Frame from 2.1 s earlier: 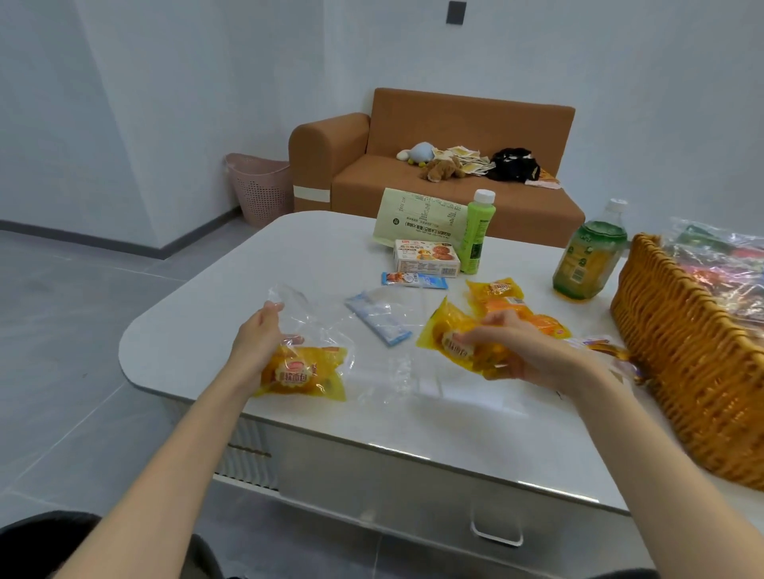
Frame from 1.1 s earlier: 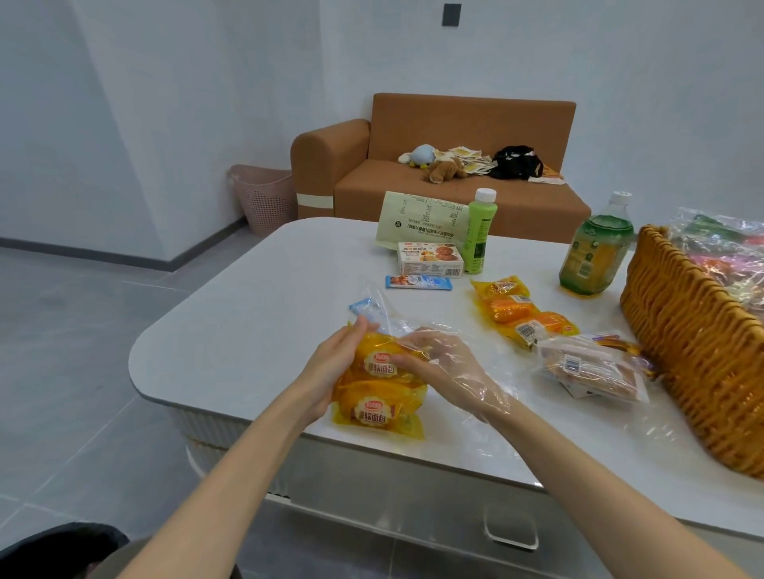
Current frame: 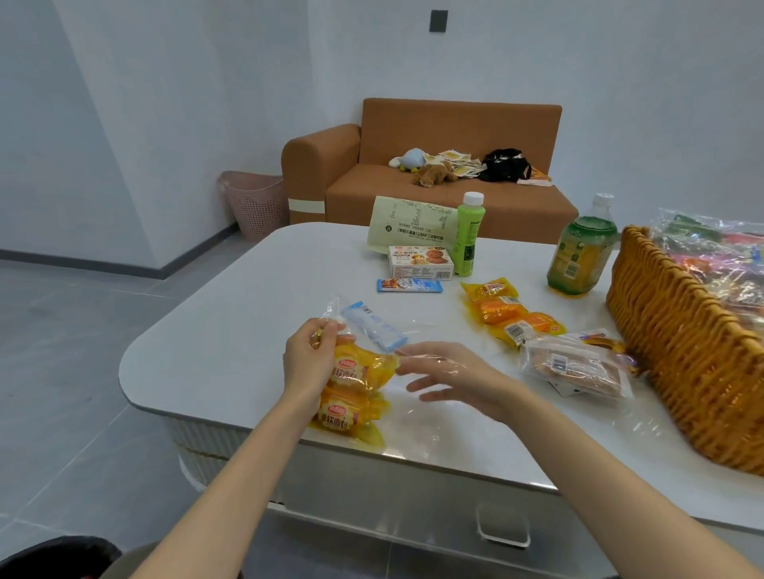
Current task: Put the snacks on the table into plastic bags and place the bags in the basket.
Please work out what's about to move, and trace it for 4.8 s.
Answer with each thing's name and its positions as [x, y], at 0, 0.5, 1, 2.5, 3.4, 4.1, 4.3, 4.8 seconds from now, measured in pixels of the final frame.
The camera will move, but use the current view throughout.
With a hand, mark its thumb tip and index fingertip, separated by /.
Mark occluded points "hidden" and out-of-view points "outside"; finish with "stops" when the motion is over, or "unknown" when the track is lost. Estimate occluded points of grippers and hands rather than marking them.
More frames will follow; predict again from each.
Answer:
clear plastic zip bag: [382, 384] [412, 383] [408, 375] [380, 358] [399, 367] [397, 371] [399, 374] [396, 379]
yellow wrapped bread bun: [346, 415] [360, 407] [355, 397] [358, 411] [385, 424] [388, 427] [381, 430] [360, 420]
yellow wrapped bread bun: [357, 369] [374, 361] [370, 353] [356, 373] [382, 387] [381, 388] [376, 389] [361, 376]
yellow wrapped bread bun: [529, 330] [524, 331] [491, 337] [379, 329] [381, 332] [369, 333] [366, 332] [364, 322]
orange-yellow wrapped bread bun: [499, 310] [499, 310] [499, 310] [499, 310] [499, 310] [499, 310] [499, 310] [448, 299]
left hand: [332, 317]/[343, 321] [352, 312]/[359, 315] [350, 309]/[360, 311] [376, 336]/[345, 292] [405, 358]/[387, 314] [398, 352]/[379, 320] [391, 355]/[372, 327] [384, 351]/[371, 334]
right hand: [398, 360]/[394, 356] [506, 323]/[520, 297] [477, 347]/[487, 324] [403, 345]/[400, 328] [400, 325]/[396, 317] [406, 320]/[403, 316] [430, 320]/[420, 318] [462, 298]/[466, 283]

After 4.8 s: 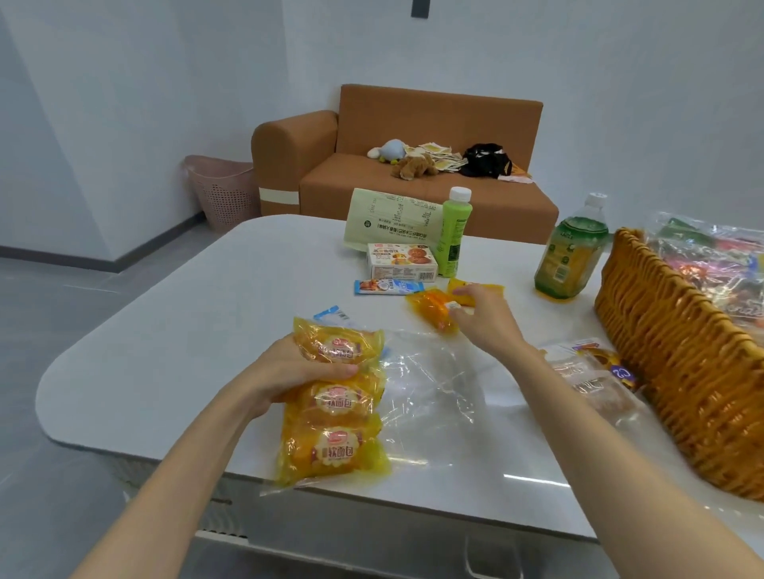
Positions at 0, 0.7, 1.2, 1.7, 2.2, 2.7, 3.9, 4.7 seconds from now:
clear plastic zip bag: [376, 404] [398, 397] [391, 379] [356, 389] [299, 401] [304, 408] [332, 404] [350, 404]
yellow wrapped bread bun: [333, 450] [355, 432] [351, 416] [316, 437] [261, 468] [262, 494] [304, 475] [298, 460]
yellow wrapped bread bun: [335, 401] [363, 387] [357, 373] [319, 385] [258, 411] [258, 434] [292, 419] [308, 408]
yellow wrapped bread bun: [339, 346] [377, 340] [368, 323] [320, 329] [248, 345] [259, 353] [289, 345] [318, 343]
orange-yellow wrapped bread bun: [434, 309] [460, 283] [457, 284] [473, 315] [492, 348] [441, 377] [405, 389] [373, 447]
left hand: [362, 372]/[348, 349] [394, 359]/[379, 336] [378, 344]/[370, 324] [343, 355]/[327, 329] [280, 374]/[263, 341] [278, 401]/[280, 337] [312, 390]/[311, 345] [334, 361]/[317, 346]
right hand: [449, 306]/[452, 289] [465, 292]/[469, 268] [455, 303]/[470, 289] [452, 326]/[484, 300] [450, 351]/[502, 337] [410, 375]/[445, 346] [403, 382]/[394, 359] [369, 438]/[374, 410]

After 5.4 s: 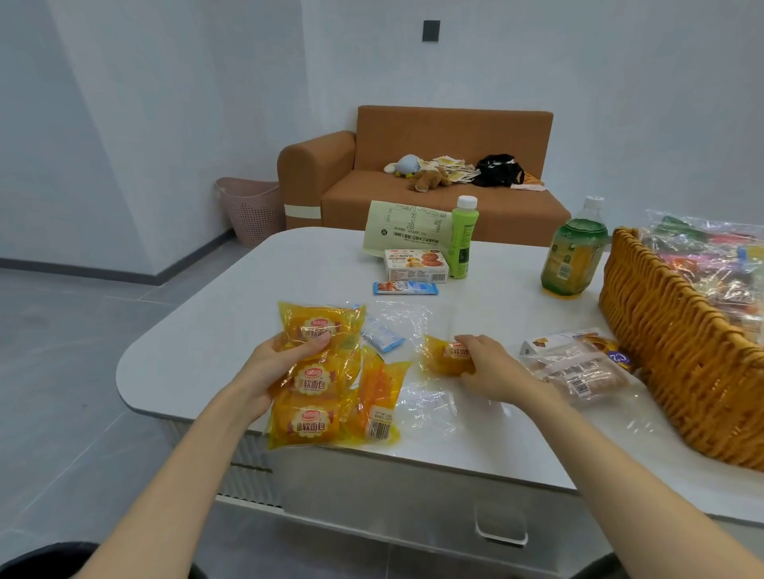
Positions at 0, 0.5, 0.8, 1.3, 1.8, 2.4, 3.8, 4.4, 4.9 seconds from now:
clear plastic zip bag: [352, 380] [341, 379] [343, 381] [359, 386] [366, 376] [361, 378] [364, 386] [367, 388] [384, 395]
yellow wrapped bread bun: [308, 421] [301, 419] [306, 420] [324, 431] [331, 422] [342, 426] [338, 421] [302, 422] [301, 389]
yellow wrapped bread bun: [314, 380] [302, 376] [304, 378] [327, 386] [330, 382] [339, 388] [339, 384] hidden hidden
yellow wrapped bread bun: [321, 326] [301, 329] [303, 333] [335, 338] [331, 325] [336, 332] [337, 339] [340, 341] [369, 341]
orange-yellow wrapped bread bun: [377, 399] [367, 388] [370, 388] [391, 405] [396, 388] [399, 391] [400, 397] [389, 404] [381, 415]
yellow wrapped bread bun: [449, 356] [442, 333] [428, 353] [417, 341] [412, 329] [398, 338] [387, 343] [399, 355] [420, 372]
left hand: [331, 340]/[322, 333] [316, 339]/[310, 340] [319, 341]/[316, 347] [350, 347]/[345, 352] [346, 342]/[344, 334] [356, 355]/[359, 342] [362, 357]/[357, 364] [384, 358]/[373, 330] [408, 376]/[394, 335]
right hand: [461, 372]/[457, 339] [444, 350]/[447, 316] [431, 373]/[427, 342] [414, 360]/[427, 328] [414, 323]/[434, 307] [398, 324]/[399, 319] [402, 334]/[390, 336] [402, 371]/[409, 371] [447, 393]/[428, 366]

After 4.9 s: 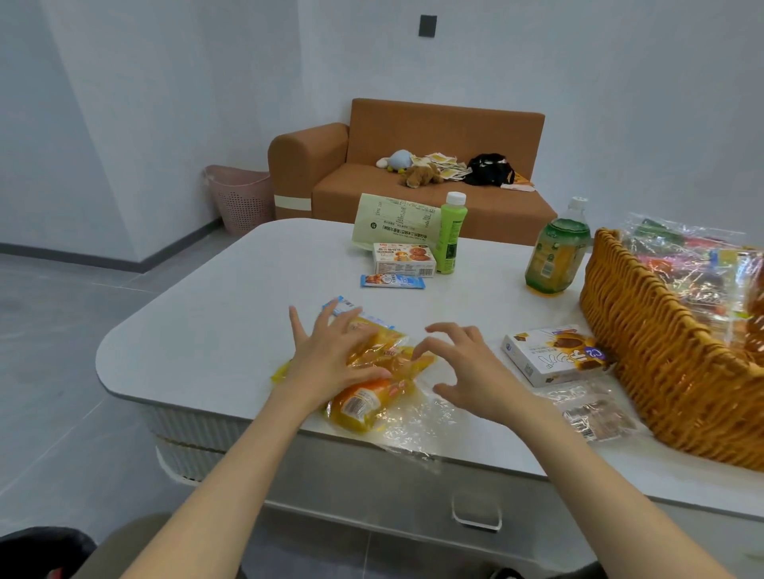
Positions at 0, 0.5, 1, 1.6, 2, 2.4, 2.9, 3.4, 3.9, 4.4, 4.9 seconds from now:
clear plastic zip bag: [368, 384] [367, 372] [368, 377] [367, 376] [368, 372] [362, 369] [372, 366] [366, 359] stops
yellow wrapped bread bun: [284, 376] [321, 350] [329, 336] stops
yellow wrapped bread bun: [355, 330] [387, 327] [400, 330] stops
orange-yellow wrapped bread bun: [363, 402] [372, 399] [349, 392] stops
yellow wrapped bread bun: [403, 362] [409, 379] [399, 387] [399, 387] [399, 387] [399, 387] [399, 387] [399, 387] [399, 387] [399, 387] hidden
left hand: [391, 366]/[380, 326] [375, 511]/[403, 409] [349, 452]/[355, 422] [315, 412]/[316, 407] [300, 392]/[308, 404] [293, 399]/[287, 402] [305, 408]/[344, 353] [354, 371]/[344, 368] [334, 377]/[346, 357] [309, 400]/[329, 362] [340, 327]/[346, 306]
right hand: [429, 383]/[412, 357] [450, 391]/[422, 381] [420, 477]/[398, 403] [436, 397]/[425, 410] [423, 378]/[431, 398] [410, 380]/[425, 400] [415, 376]/[426, 399] [362, 367]/[373, 331] [374, 373]/[376, 330] [398, 382]/[391, 344] [388, 324]/[372, 299]

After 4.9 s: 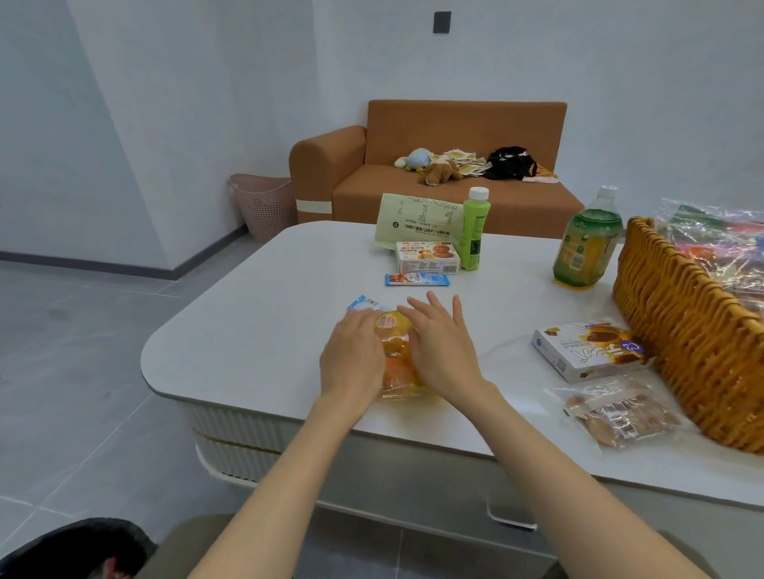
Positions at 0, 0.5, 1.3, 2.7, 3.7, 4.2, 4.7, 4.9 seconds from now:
clear plastic zip bag: [398, 352] [395, 346] [398, 365] [576, 285] outside outside outside outside
yellow wrapped bread bun: [357, 333] [357, 333] hidden [532, 354] outside outside outside outside
yellow wrapped bread bun: [390, 328] [390, 328] hidden [503, 302] outside outside [755, 342] [763, 346]
yellow wrapped bread bun: [427, 326] [427, 326] [411, 320] [505, 242] [734, 326] [723, 327] stops
orange-yellow wrapped bread bun: [398, 375] [397, 377] [396, 380] outside outside outside outside outside
yellow wrapped bread bun: hidden hidden hidden [625, 234] outside hidden hidden hidden
left hand: [369, 324]/[373, 303] [386, 324]/[389, 308] [381, 333]/[388, 325] [524, 298]/[467, 238] outside/[710, 252] outside [726, 310]/[725, 255] [736, 295]/[717, 254]
right hand: [416, 320]/[399, 295] [403, 317]/[401, 300] [425, 329]/[417, 313] [625, 273]/[643, 241] outside outside [749, 326]/outside [763, 324]/outside

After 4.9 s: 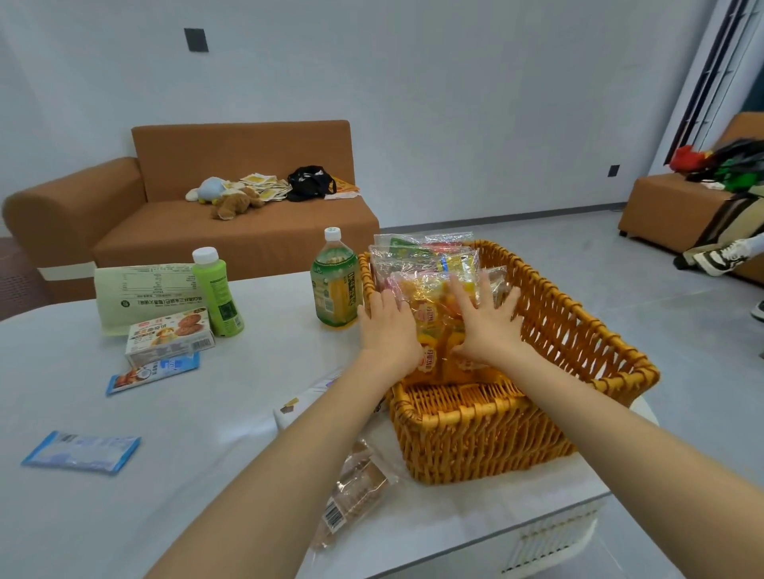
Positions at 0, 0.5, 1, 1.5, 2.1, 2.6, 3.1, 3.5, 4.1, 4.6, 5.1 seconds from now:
clear plastic zip bag: [451, 331] [448, 333] [475, 336] [539, 308] [499, 283] [505, 303] [498, 298] [498, 295] [506, 309] stops
yellow wrapped bread bun: [490, 360] [488, 353] [501, 376] hidden hidden hidden hidden hidden hidden hidden hidden
yellow wrapped bread bun: [426, 359] [423, 360] [429, 343] hidden hidden hidden hidden hidden hidden hidden hidden
left hand: [417, 335]/[402, 295] [406, 330]/[392, 271] [393, 315]/[383, 254] [396, 331]/[393, 271] [400, 330]/[406, 276] [408, 325]/[404, 278] [412, 318]/[406, 280] [415, 318]/[407, 283] [373, 315]/[368, 291] [143, 435]/[152, 375] outside
right hand: [452, 346]/[455, 270] [435, 284]/[443, 264] [468, 275]/[487, 294] [564, 261]/[565, 273] [504, 260]/[516, 228] [494, 263]/[493, 254] [507, 273]/[491, 262] [507, 298]/[506, 256] [464, 298]/[449, 251] [293, 402]/[283, 352] [161, 495]/[166, 438]

